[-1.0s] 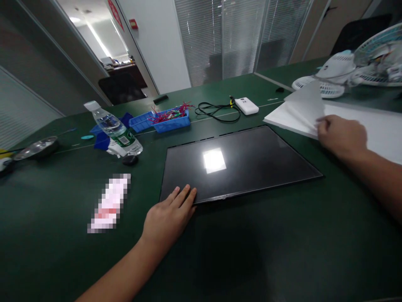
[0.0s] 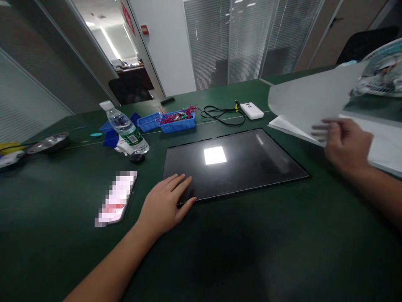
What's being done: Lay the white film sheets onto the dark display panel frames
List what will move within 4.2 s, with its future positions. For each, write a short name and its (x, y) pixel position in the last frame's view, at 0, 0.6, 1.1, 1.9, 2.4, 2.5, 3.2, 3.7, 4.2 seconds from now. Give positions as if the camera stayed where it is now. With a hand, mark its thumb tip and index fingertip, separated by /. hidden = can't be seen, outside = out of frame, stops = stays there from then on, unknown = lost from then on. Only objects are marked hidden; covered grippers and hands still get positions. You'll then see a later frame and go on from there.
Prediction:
translucent white film sheet: (333, 109) (287, 150) (255, 160) (235, 163) (227, 163) (225, 163) stops
translucent white film sheet: (352, 147) (352, 147) (352, 147) (352, 147) (352, 147) (352, 147) (352, 147) (352, 147) (337, 136)
left hand: (194, 198)/(190, 178) (192, 195)/(187, 171) (193, 198)/(186, 172) (193, 200)/(190, 176) (193, 196)/(184, 176) (191, 194)/(183, 176) (185, 189)/(179, 175) stops
right hand: (324, 129)/(318, 123) (274, 172)/(261, 167) (258, 195)/(241, 180) (266, 175)/(254, 167) (272, 174)/(259, 168) (273, 170)/(262, 166) (281, 148)/(279, 146) (300, 140)/(305, 132) (311, 139)/(317, 135)

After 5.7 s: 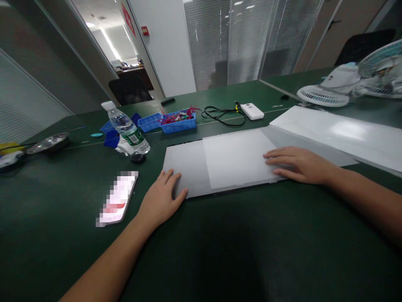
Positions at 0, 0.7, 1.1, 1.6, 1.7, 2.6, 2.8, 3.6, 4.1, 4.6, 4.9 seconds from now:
translucent white film sheet: (267, 156) (256, 160) (239, 160) (230, 164) (228, 164) (224, 163) stops
glossy white film sheet: (339, 134) (339, 134) (339, 134) (339, 134) (339, 134) (339, 134) (343, 134) (343, 137) (277, 148) (267, 157) (258, 161)
right hand: (276, 171)/(265, 163) (289, 146)/(289, 145) (278, 158)/(271, 155) (276, 170)/(263, 163) (275, 172)/(261, 163) (298, 142)/(297, 133) (312, 140)/(324, 135) (318, 132)/(326, 128) (282, 161)/(273, 148) (272, 180)/(258, 170) (269, 186)/(251, 172)

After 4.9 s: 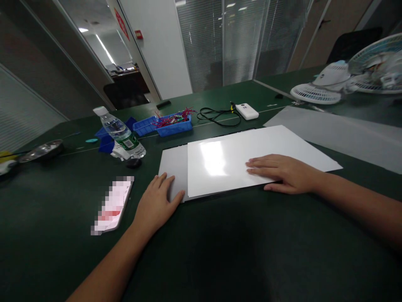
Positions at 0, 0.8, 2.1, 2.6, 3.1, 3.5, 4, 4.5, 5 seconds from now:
glossy white film sheet: (252, 161) (229, 165) (220, 164) stops
translucent white film sheet: (339, 135) (339, 135) (339, 135) (312, 135) (292, 135) (278, 134) (256, 160) stops
left hand: (181, 191)/(172, 178) (182, 189)/(172, 176) (166, 191)/(171, 177) (177, 188)/(172, 177) stops
right hand: (265, 186)/(247, 172) (270, 167)/(257, 151) (274, 156)/(265, 151) unknown

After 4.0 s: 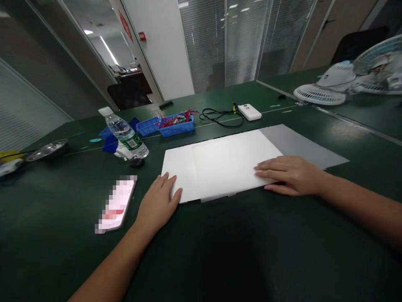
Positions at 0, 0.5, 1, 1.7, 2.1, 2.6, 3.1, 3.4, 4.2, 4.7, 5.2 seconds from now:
translucent white film sheet: (261, 161) (259, 161) (258, 162) (250, 164) (235, 166) (226, 165) (224, 166) (224, 166) (228, 162) (224, 166) (223, 164)
left hand: (179, 189)/(174, 177) (179, 188)/(175, 178) (181, 188)/(175, 178) (182, 188)/(175, 177) (184, 190)/(173, 176) (172, 188)/(173, 176) (166, 191)/(173, 176) (174, 186)/(173, 176) (179, 190)/(172, 178) stops
right hand: (269, 182)/(257, 175) (296, 140)/(303, 141) (294, 138)/(303, 136) (293, 139)/(297, 139) (282, 146)/(284, 141) (281, 146)/(279, 141) (280, 147)/(277, 144) (281, 147)/(278, 144) (286, 140)/(279, 135) (281, 145)/(277, 147) (286, 142)/(280, 140)

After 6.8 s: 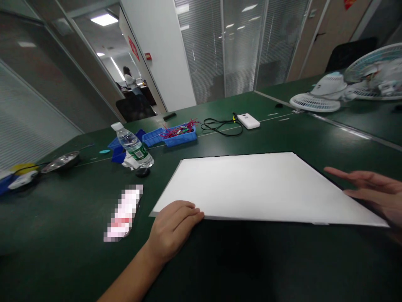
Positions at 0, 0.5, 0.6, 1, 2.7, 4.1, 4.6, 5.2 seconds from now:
dark display panel: hidden hidden hidden (357, 172) (274, 198) (225, 173) stops
translucent white film sheet: (251, 187) (332, 201) (345, 186) (360, 163) (355, 137) (278, 157) (269, 163) (249, 168)
left hand: (198, 216)/(203, 216) (266, 212)/(263, 212) (282, 195)/(280, 195) (314, 179)/(320, 173) (200, 206)/(212, 199) (191, 201)/(188, 180) (188, 201)/(187, 180) (192, 209)/(189, 182)

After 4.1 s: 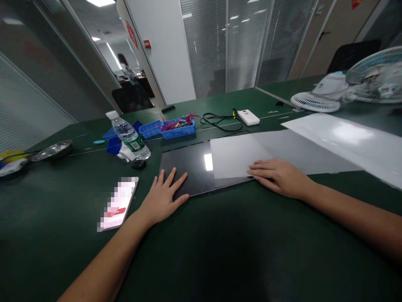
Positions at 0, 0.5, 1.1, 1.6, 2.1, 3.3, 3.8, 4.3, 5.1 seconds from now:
glossy white film sheet: (349, 141) (349, 141) (349, 141) (349, 141) (349, 141) (349, 141) (352, 143) (354, 147) (312, 133)
translucent white film sheet: (276, 154) (266, 160) (246, 165) (232, 163) (224, 166) stops
left hand: (187, 195)/(185, 174) (184, 194)/(184, 174) (188, 202)/(186, 176) (188, 198)/(190, 183) (183, 191)/(185, 194) (179, 184)/(177, 177) stops
right hand: (257, 178)/(245, 175) (279, 151)/(275, 151) (272, 160)/(267, 157) (263, 169)/(255, 157) (275, 158)/(268, 155) (295, 144)/(290, 141) (308, 144)/(320, 143) (310, 143)/(317, 140) (303, 138)/(309, 123)

